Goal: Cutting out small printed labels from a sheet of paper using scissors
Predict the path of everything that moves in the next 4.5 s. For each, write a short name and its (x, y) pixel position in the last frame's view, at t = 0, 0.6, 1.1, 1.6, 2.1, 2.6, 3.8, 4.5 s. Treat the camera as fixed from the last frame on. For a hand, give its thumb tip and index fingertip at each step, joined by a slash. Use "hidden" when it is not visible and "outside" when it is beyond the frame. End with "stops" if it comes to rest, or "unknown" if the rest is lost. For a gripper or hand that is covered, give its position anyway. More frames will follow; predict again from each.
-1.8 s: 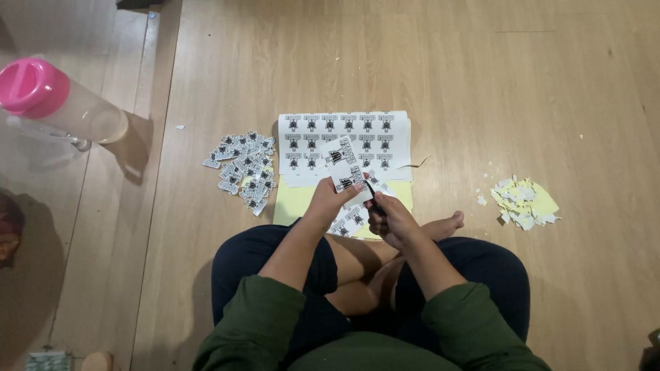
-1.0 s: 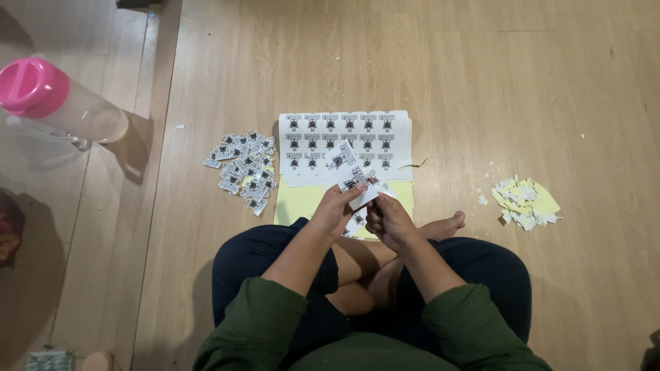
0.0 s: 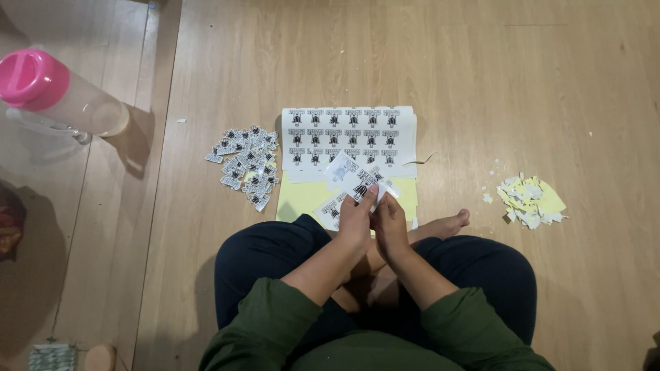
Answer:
small black scissors: (375, 211) (391, 195) (406, 180) (402, 179) (388, 187) (375, 195) stops
paper strip with two printed labels: (355, 179) (358, 180) (367, 171) (376, 174) (367, 160) (363, 160) (367, 154) (369, 158)
left hand: (370, 190)/(367, 195) (378, 188)/(374, 194) (380, 193)/(373, 189) (374, 189)/(371, 194) (360, 177)/(362, 181) (363, 169)/(360, 176) (374, 173)/(367, 182) (376, 177)/(369, 183)
right hand: (383, 198)/(373, 202) (388, 197)/(377, 201) (391, 184)/(387, 185) (390, 187)/(393, 194) (396, 185)/(381, 199) (379, 195)/(372, 209) (381, 191)/(375, 209) (383, 194)/(377, 211)

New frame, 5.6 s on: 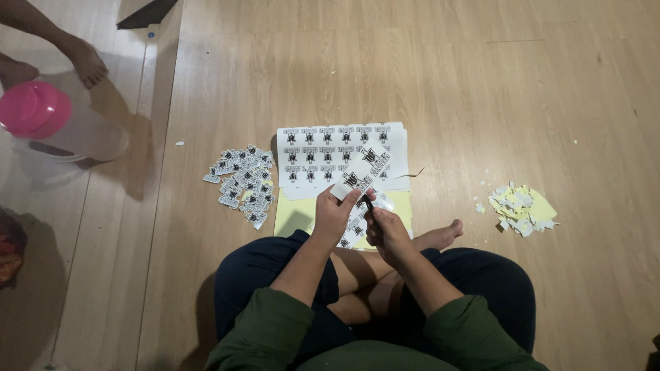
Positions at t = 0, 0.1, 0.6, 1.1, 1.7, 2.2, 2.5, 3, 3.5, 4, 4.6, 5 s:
small black scissors: (370, 207) (370, 207) (375, 208) (377, 208) (379, 219) (384, 211) (388, 205) (393, 196) (393, 198) (387, 197) (375, 203) (362, 205)
paper strip with two printed labels: (361, 171) (361, 171) (362, 174) (352, 187) (351, 186) (355, 197) (357, 197) (353, 189) (356, 189) (362, 178) (364, 178) (356, 170)
left hand: (366, 191)/(361, 197) (365, 190)/(361, 196) (357, 187)/(352, 184) (359, 200)/(357, 201) (363, 200)/(356, 203) (369, 204)/(365, 217) (375, 205)/(372, 217) (368, 204)/(358, 211) (371, 200)/(363, 213) (369, 198)/(363, 191) (356, 189)/(350, 191) (347, 184)/(346, 191)
right hand: (376, 205)/(372, 222) (377, 205)/(371, 222) (380, 202)/(375, 219) (382, 202)/(378, 220) (384, 204)/(379, 219) (378, 206)/(373, 216) (380, 209)/(375, 215) (399, 198)/(385, 202) (377, 202)/(379, 200) (372, 202)/(375, 208) (382, 196)/(363, 209) (368, 207)/(355, 218)

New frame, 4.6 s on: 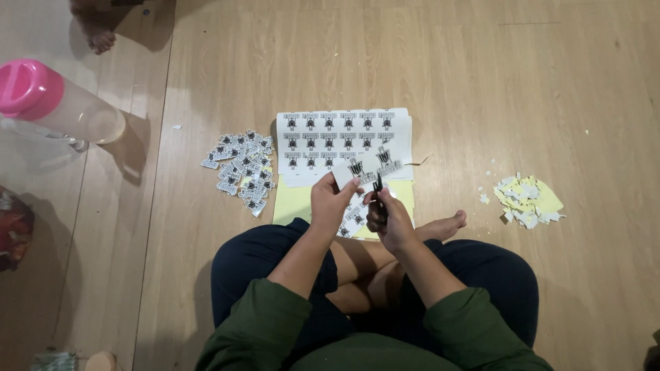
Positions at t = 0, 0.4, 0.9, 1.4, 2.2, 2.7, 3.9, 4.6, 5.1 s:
small black scissors: (378, 194) (364, 196) stops
right hand: (386, 187)/(366, 200) (370, 198)/(358, 209) (370, 197)/(362, 211) (370, 196)/(363, 213) stops

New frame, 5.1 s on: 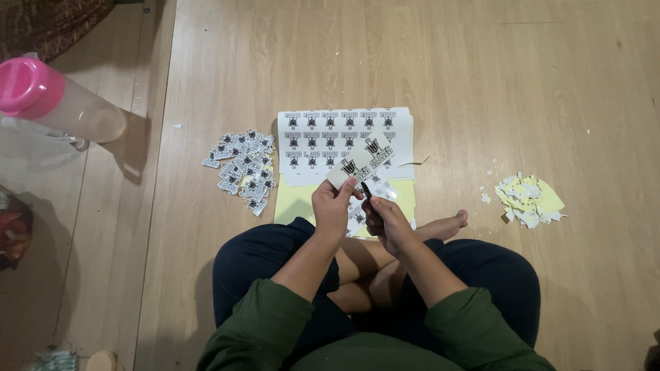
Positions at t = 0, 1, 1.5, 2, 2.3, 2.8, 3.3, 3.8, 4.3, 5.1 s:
small black scissors: (368, 196) (369, 196) (369, 196) (370, 197) (370, 197) (376, 196) (377, 200) (378, 205) (383, 210) (377, 218)
paper strip with two printed labels: (361, 161) (360, 160) (362, 161) (356, 159) (362, 162) (363, 165) (351, 177) (350, 187) (357, 185) (357, 191)
left hand: (353, 178)/(354, 185) (353, 178)/(355, 186) (354, 178)/(356, 187) (348, 178)/(349, 184) (353, 180)/(353, 188) (366, 188)/(362, 191) (352, 194)/(351, 192) (357, 198)/(355, 180) (366, 195)/(356, 184) (370, 198)/(361, 188)
right hand: (373, 195)/(368, 213) (374, 196)/(370, 214) (374, 198)/(370, 212) (375, 196)/(370, 213) (375, 197)/(371, 214) (380, 192)/(375, 209) (381, 193)/(378, 211) (383, 198)/(381, 219) (386, 197)/(382, 215) (374, 204)/(372, 207)

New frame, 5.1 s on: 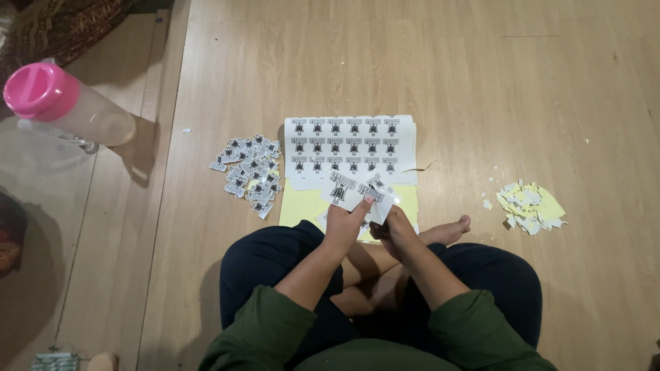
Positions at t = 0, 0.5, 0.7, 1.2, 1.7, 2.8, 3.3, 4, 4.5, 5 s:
small black scissors: (378, 224) (380, 222) (376, 217) (371, 206) (371, 207) (377, 224) (377, 226) (398, 191) (394, 194) (379, 199)
paper strip with two printed labels: (359, 197) (358, 194) (354, 189) (350, 184) (348, 183) (358, 195) (359, 199) (357, 191) (374, 185) (365, 167)
left hand: (371, 203)/(363, 194) (370, 197)/(364, 214) (363, 194)/(350, 216) (356, 196)/(352, 204) (356, 198)/(349, 209) (378, 197)/(368, 199) (379, 203)/(366, 200) (375, 201)/(360, 204) (369, 199)/(364, 205) (357, 182)/(356, 189)
right hand: (375, 209)/(373, 213) (378, 205)/(375, 212) (376, 207)/(374, 218) (375, 208)/(376, 222) (374, 210)/(375, 225) (376, 209)/(374, 219) (376, 209)/(371, 217) (402, 190)/(385, 197) (380, 200)/(384, 207) (386, 197)/(372, 206)

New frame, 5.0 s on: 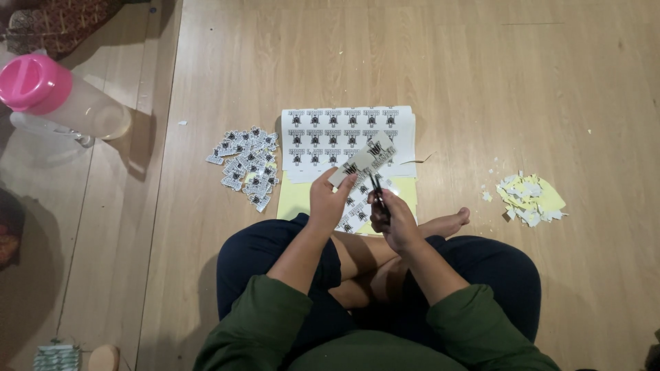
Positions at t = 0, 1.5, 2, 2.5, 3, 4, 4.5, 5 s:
left hand: (355, 175)/(354, 182) (354, 175)/(346, 169) (351, 175)/(344, 169) (353, 175)/(350, 172) (348, 178)/(350, 178) (342, 183)/(344, 185) (348, 181)/(349, 181) (359, 189)/(359, 191)

